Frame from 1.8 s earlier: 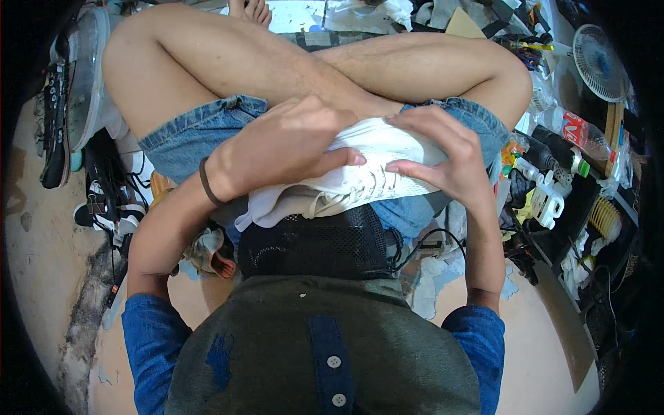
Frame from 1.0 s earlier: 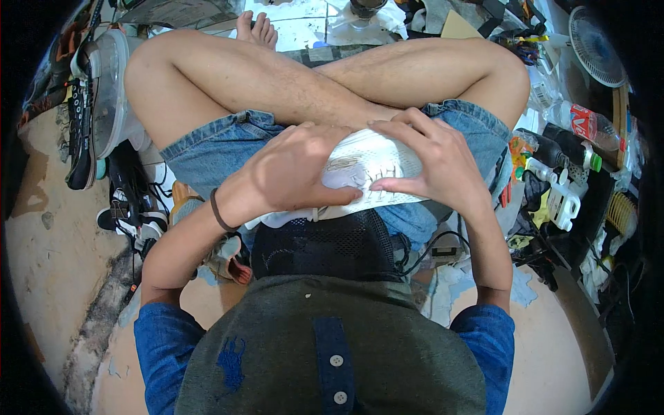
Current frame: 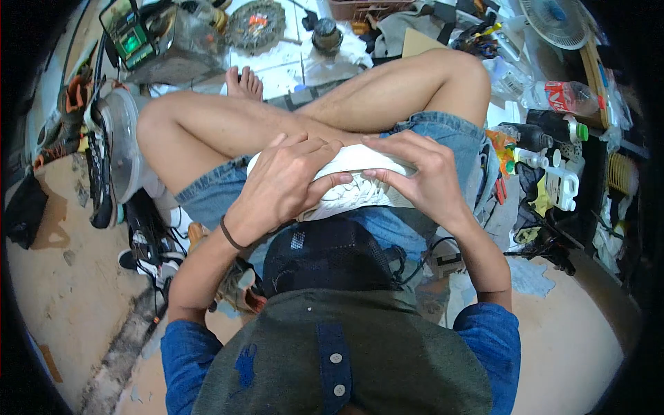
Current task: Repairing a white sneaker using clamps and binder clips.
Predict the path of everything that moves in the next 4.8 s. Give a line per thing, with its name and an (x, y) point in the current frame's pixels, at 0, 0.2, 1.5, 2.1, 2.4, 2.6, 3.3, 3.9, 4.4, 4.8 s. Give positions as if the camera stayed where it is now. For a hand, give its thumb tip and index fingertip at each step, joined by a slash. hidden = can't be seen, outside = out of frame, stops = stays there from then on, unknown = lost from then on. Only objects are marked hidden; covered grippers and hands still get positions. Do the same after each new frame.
white sneaker: (348, 182) (348, 156) (371, 140) (371, 152) (371, 145) (361, 145) (376, 155) (371, 154) (369, 155) (363, 161)
black binder clip: hidden hidden hidden hidden hidden hidden (487, 111) (492, 119) (495, 118) (424, 123)
left hand: (342, 181)/(337, 150) (349, 157)/(341, 126) (367, 148)/(362, 118) (371, 157)/(360, 133) (364, 155)/(362, 117) (360, 153)/(356, 114) (416, 148)/(418, 122) (414, 140)/(419, 116) (395, 136)/(385, 115) (397, 127)/(378, 119)
right hand: (370, 175)/(372, 144) (377, 152)/(387, 122) outside outside outside outside (504, 108)/(511, 94) (506, 124)/(513, 104) (537, 102)/(521, 101) (455, 84)/(455, 100)

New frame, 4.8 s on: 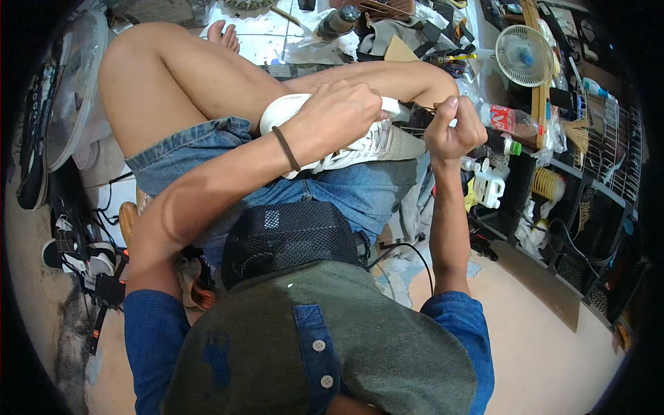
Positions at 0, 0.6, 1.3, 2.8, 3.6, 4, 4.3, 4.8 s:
white sneaker: (342, 143) (350, 143) (347, 198) (349, 159) (346, 160) (345, 159) (345, 158) (355, 155)
black binder clip: (413, 119) (408, 119) (431, 170) (393, 143) (387, 139) (387, 137) (388, 134) (408, 143)
left hand: (385, 117)/(364, 107) (386, 119)/(367, 108) (390, 195)/(399, 157) (350, 141)/(348, 119) (350, 138)/(346, 120) (345, 135)/(342, 117) (347, 137)/(341, 119) (350, 160)/(355, 128)
right hand: (452, 97)/(443, 107) (437, 69)/(424, 84) (492, 160)/(449, 141) (388, 141)/(392, 113) (402, 103)/(396, 113) (402, 100)/(390, 111) (401, 97)/(396, 109) (428, 125)/(417, 116)

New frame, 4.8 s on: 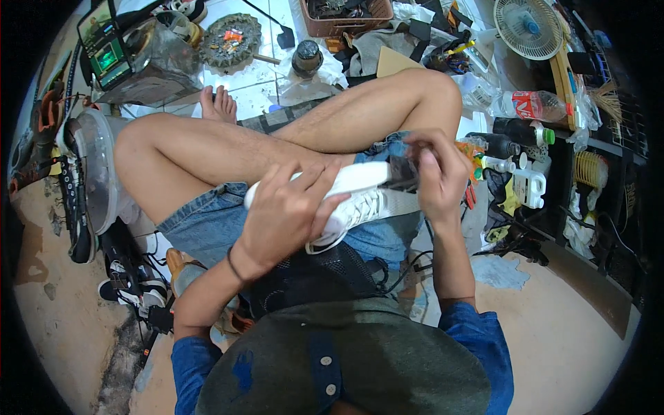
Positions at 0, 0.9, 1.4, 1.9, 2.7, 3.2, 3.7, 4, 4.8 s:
white sneaker: (344, 197) (338, 242) (343, 209) (342, 204) (335, 211) (330, 209) (328, 210) (330, 210) (334, 209)
black binder clip: (403, 172) (454, 236) (391, 177) (464, 144) (369, 160) (367, 163) (375, 161) (374, 162) (390, 176)
left hand: (341, 203)/(340, 169) (387, 274)/(373, 232) (336, 193)/(340, 166) (336, 185)/(334, 159) (362, 171)/(353, 159) (354, 165)/(348, 154) (351, 164)/(343, 149) (350, 169)/(344, 151) (336, 191)/(324, 181)
right hand: (421, 148)/(411, 139) (506, 253)/(488, 208) (403, 132)/(407, 140) (504, 111)/(483, 111) (381, 127)/(394, 135) (363, 111)/(375, 124) (358, 103)/(372, 121) (353, 105)/(375, 127) (385, 131)/(400, 141)

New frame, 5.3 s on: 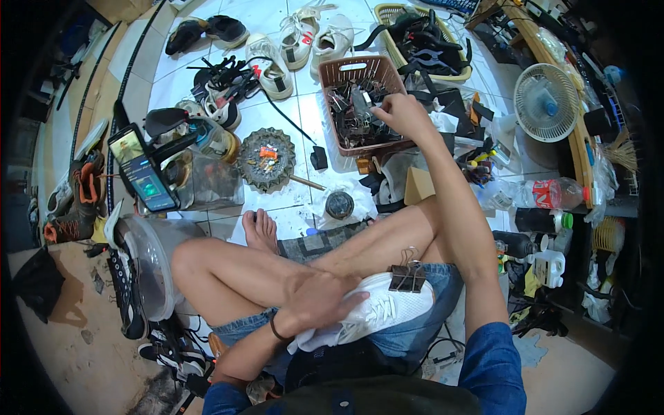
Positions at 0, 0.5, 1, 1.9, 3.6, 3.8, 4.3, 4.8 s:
white sneaker: (365, 311) (362, 307) (369, 297) (363, 319) (353, 327) (352, 328) (363, 334) (354, 335)
black binder clip: (407, 278) (400, 273) (403, 266) (408, 291) (381, 292) (380, 297) (384, 343) (379, 334)
black binder clip: hidden hidden (358, 103) (438, 251) (392, 293) (399, 305) (414, 330) (420, 310)
left hand: (366, 295)/(360, 285) (361, 293)/(356, 283) (366, 281)/(359, 271) (361, 306)/(353, 290) (354, 305)/(354, 288) (353, 310)/(351, 293) (353, 351)/(357, 331) (347, 345)/(350, 323)
right hand: (374, 113)/(386, 111) (350, 112)/(360, 100) (360, 127)/(368, 120) (447, 256)/(440, 233) (380, 310)/(371, 282) (382, 320)/(371, 289) (445, 366)/(464, 338) (423, 335)/(431, 295)

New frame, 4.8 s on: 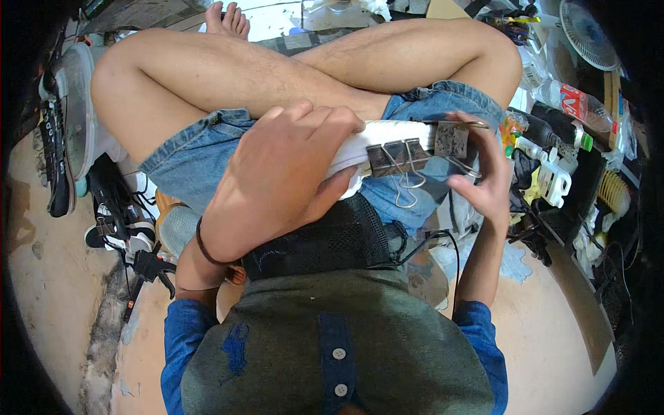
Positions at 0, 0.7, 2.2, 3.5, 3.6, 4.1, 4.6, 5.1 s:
white sneaker: (355, 154) (342, 148) hidden hidden hidden (230, 87) (260, 92) (273, 120)
black binder clip: (396, 157) (367, 119) hidden hidden hidden (178, 64) (213, 57) (251, 77)
black binder clip: (451, 139) (418, 103) hidden hidden hidden (202, 18) (253, 10) (299, 43)
left hand: (340, 171)/(352, 129) (325, 174)/(321, 98) unknown
right hand: (456, 177)/(466, 124) (426, 126)/(434, 107) outside unknown

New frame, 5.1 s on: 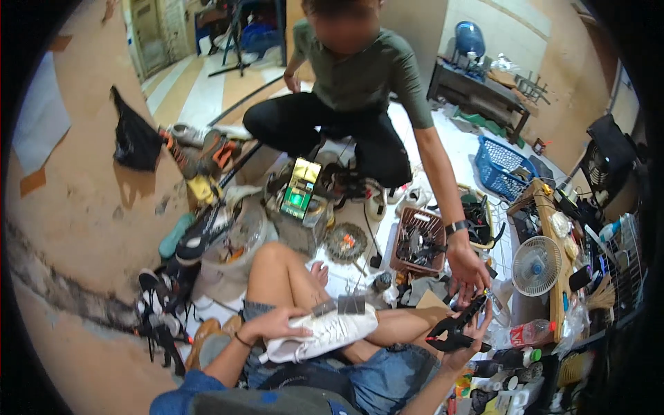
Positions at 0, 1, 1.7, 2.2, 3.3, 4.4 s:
black spring clamp with red tips: (456, 332) (414, 295) (384, 253) (366, 198) (399, 162) (409, 113)
right hand: (482, 340)/(489, 299) (430, 301)/(434, 263) (426, 239)/(398, 217) (384, 170)/(371, 164) (416, 139)/(397, 138) (415, 89)/(412, 95)

